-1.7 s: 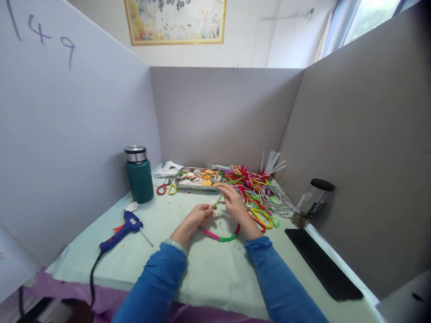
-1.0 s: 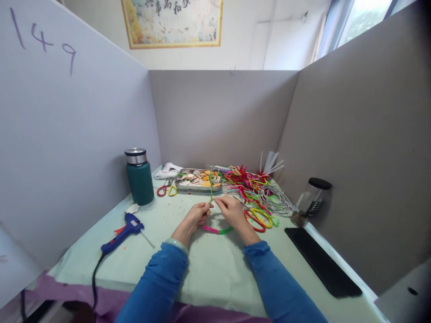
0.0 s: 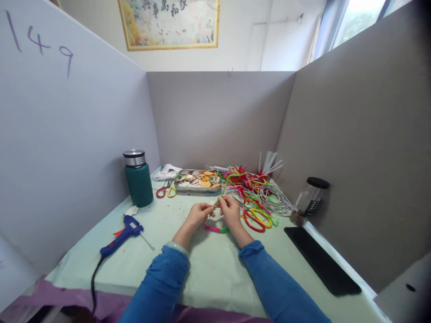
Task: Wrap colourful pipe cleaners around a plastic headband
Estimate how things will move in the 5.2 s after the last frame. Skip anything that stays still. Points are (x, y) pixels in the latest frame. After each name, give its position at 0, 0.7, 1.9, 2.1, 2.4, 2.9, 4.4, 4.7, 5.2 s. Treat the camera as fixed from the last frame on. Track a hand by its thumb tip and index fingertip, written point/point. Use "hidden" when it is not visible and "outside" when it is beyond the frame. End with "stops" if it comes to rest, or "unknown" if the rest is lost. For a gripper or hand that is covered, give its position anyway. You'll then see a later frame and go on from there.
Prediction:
headband wrapped in colourful pipe cleaners: (226, 230) (226, 230) (226, 230) (227, 230) (228, 230) (228, 229) (232, 230) (222, 232) (233, 240)
light green pipe cleaner: (223, 192) (228, 199) (227, 196) (225, 196) (221, 202) (219, 217) (197, 216) (212, 241) (200, 252)
left hand: (216, 207)/(215, 210) (215, 209)/(213, 209) (216, 208)/(214, 213) (217, 210)/(215, 214) (217, 214)/(215, 215) (210, 200)/(211, 205) (195, 198)/(198, 197) (206, 203)/(206, 206) (206, 205)/(206, 204)
right hand: (221, 197)/(220, 203) (216, 201)/(216, 207) (215, 204)/(218, 209) (216, 202)/(218, 208) (224, 196)/(221, 200) (213, 208)/(221, 217) (216, 205)/(216, 212) (210, 215)/(204, 209) (213, 212)/(213, 212)

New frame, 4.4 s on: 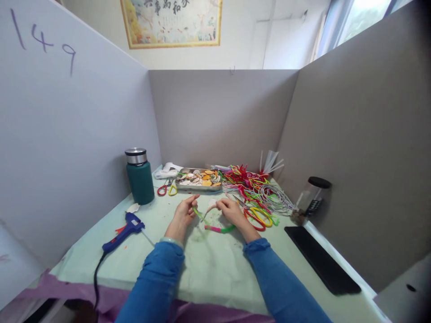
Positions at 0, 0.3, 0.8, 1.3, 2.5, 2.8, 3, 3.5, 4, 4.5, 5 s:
headband wrapped in colourful pipe cleaners: (232, 228) (222, 230) (233, 238) (223, 236) (207, 235) (215, 231) (224, 232) (230, 214) (227, 228) (209, 202) (209, 208)
light green pipe cleaner: (198, 214) (213, 238) (201, 249) (212, 244) (204, 248) (204, 248) (206, 247) (227, 247) (237, 250) (211, 236) (249, 195)
left hand: (196, 196)/(199, 195) (207, 201)/(207, 204) (207, 203)/(207, 202) (207, 202)/(206, 200) (211, 201)/(212, 204) (212, 200)/(213, 202) (215, 203)/(216, 199) (215, 208)/(218, 200) (215, 202)/(216, 205) (208, 199)/(208, 207) (207, 196)/(209, 200)
right hand: (217, 204)/(217, 210) (211, 213)/(205, 208) (214, 210)/(213, 210) (222, 201)/(221, 204) (213, 207)/(210, 207) unknown

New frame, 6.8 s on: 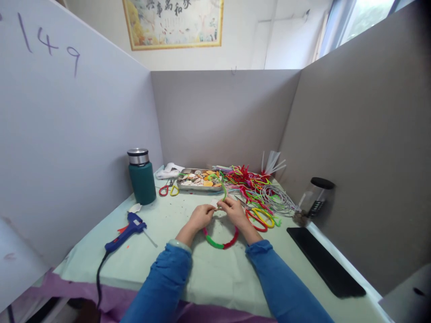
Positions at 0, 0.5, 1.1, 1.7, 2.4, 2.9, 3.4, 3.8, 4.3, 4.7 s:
headband wrapped in colourful pipe cleaners: (224, 247) (224, 250) (217, 255) (219, 257) (218, 257) (221, 252) (221, 252) (221, 249) stops
light green pipe cleaner: (225, 191) (223, 191) (223, 192) (224, 192) (223, 191) (214, 192) (212, 190) (203, 194) stops
left hand: (214, 211)/(218, 211) (216, 213)/(219, 215) (220, 214)/(221, 215) (219, 216)/(221, 217) (222, 212)/(222, 215) (221, 210)/(222, 210) (220, 209)/(223, 211) (217, 209)/(218, 210) (217, 210)/(216, 205) (218, 207)/(213, 200)

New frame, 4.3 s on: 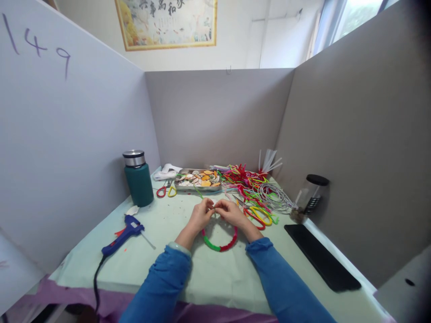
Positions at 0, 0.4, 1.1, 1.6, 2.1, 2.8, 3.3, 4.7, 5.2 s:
light green pipe cleaner: (200, 194) (199, 194) (198, 194) (199, 196) (189, 210) (206, 193) (202, 195) (197, 196) (197, 196)

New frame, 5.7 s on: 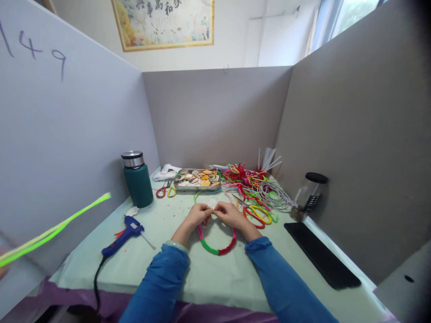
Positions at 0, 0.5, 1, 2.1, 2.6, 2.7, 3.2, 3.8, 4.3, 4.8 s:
headband wrapped in colourful pipe cleaners: (218, 253) (220, 254) (218, 254) (197, 277) (187, 280) (186, 281) (219, 237) (217, 252) (215, 255) (213, 249)
light green pipe cleaner: (197, 196) (197, 197) (205, 196) (213, 205) (230, 217) (228, 217) (216, 198) stops
left hand: (215, 211)/(211, 216) (216, 211)/(211, 216) (212, 209)/(210, 212) (205, 221)/(208, 224) (204, 214)/(207, 222) (201, 219)/(204, 225) (203, 197)/(201, 203) (213, 208)/(210, 213) (210, 209)/(210, 211) (215, 206)/(214, 205)

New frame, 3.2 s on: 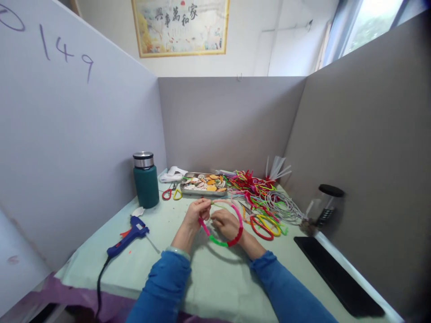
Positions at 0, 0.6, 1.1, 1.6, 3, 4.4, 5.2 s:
headband wrapped in colourful pipe cleaners: (228, 245) (223, 261) (223, 264) (220, 257) (219, 253) (222, 250) (219, 249)
light green pipe cleaner: (226, 204) (223, 205) (224, 207) (224, 204) (223, 212) (221, 208) (216, 208)
left hand: (212, 202)/(209, 208) (221, 214)/(217, 219) (219, 215)/(218, 217) (224, 212)/(222, 211) (225, 208)/(222, 217) (224, 213)/(226, 212) (208, 207)/(209, 205)
right hand: (215, 219)/(212, 222) (222, 216)/(219, 217) (223, 216)/(220, 217) (227, 211)/(225, 212) (227, 211)/(223, 212) (229, 210)/(227, 211) (231, 211)/(228, 213)

